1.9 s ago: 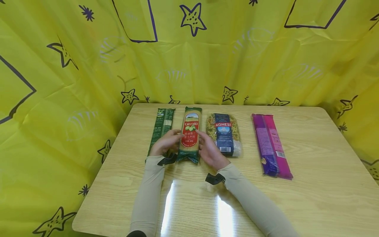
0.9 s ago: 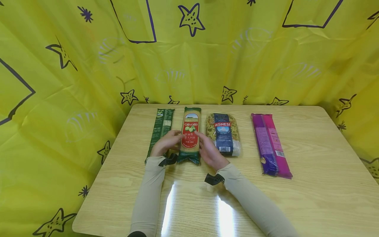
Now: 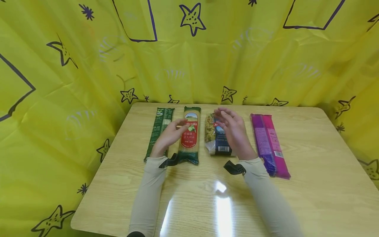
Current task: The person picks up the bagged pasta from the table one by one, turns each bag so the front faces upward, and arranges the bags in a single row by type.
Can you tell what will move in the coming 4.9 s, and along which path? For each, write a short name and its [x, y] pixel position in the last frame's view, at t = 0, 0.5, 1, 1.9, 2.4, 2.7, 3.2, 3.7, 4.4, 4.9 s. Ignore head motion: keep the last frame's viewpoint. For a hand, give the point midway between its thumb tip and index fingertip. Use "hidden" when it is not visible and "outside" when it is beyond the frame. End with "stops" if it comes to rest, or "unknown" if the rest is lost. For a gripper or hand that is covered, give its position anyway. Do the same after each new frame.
pink and purple spaghetti bag: [269, 145] [269, 145] [269, 145] [269, 145] [269, 144] [268, 143] [265, 141] [262, 141] [264, 140] [264, 138]
left hand: [191, 122] [213, 113] [241, 121] [262, 142] [264, 149] [267, 151] [269, 149] [267, 148] [268, 151] [267, 148]
right hand: [222, 111] [257, 101] [278, 100] [286, 119] [278, 124] [278, 124] [277, 127] [273, 130] [270, 133] [268, 128]

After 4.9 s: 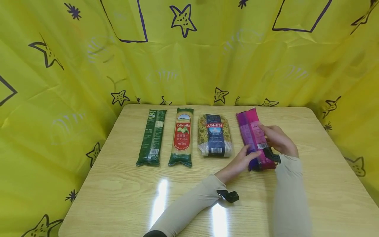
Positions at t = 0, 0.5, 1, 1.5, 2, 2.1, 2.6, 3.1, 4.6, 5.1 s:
pink and purple spaghetti bag: [255, 139] [251, 137] [247, 136] [243, 137] [242, 137] [242, 138] [243, 140] [248, 141] [250, 137] [251, 138]
left hand: [259, 148] [259, 148] [257, 147] [255, 150] [255, 152] [255, 152] [257, 155] [257, 156] [256, 149] [256, 149]
right hand: [259, 128] [254, 125] [249, 124] [249, 124] [255, 124] [256, 125] [259, 128] [259, 129] [261, 125] [257, 126]

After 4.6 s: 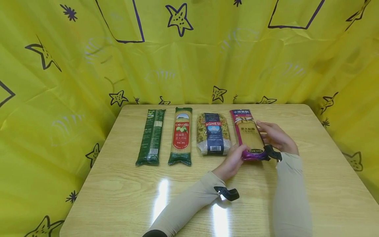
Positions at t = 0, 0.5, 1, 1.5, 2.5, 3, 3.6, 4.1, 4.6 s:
left hand: [255, 146] [255, 146] [254, 145] [255, 145] [254, 141] [246, 130] [199, 110] [174, 107] [153, 109]
right hand: [259, 122] [256, 124] [255, 125] [254, 125] [258, 119] [255, 110] [235, 105] [215, 104] [190, 111]

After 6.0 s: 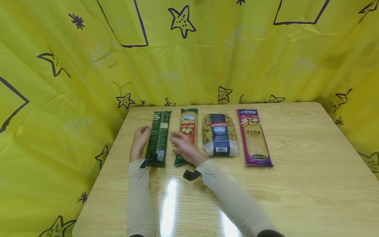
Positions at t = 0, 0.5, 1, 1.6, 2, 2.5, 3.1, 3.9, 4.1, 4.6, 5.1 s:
right hand: [172, 136] [167, 140] [169, 138] [171, 138] [170, 139] [166, 137] [165, 135] [163, 136] [163, 136] [162, 138] [160, 140]

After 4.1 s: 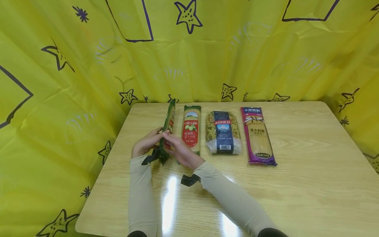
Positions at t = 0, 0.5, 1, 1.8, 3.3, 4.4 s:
green Olivoila spaghetti bag: [168, 131] [166, 131] [163, 131] [161, 132] [163, 132] [159, 133]
left hand: [169, 129] [168, 135] [165, 136] [161, 140] [158, 136] [155, 132]

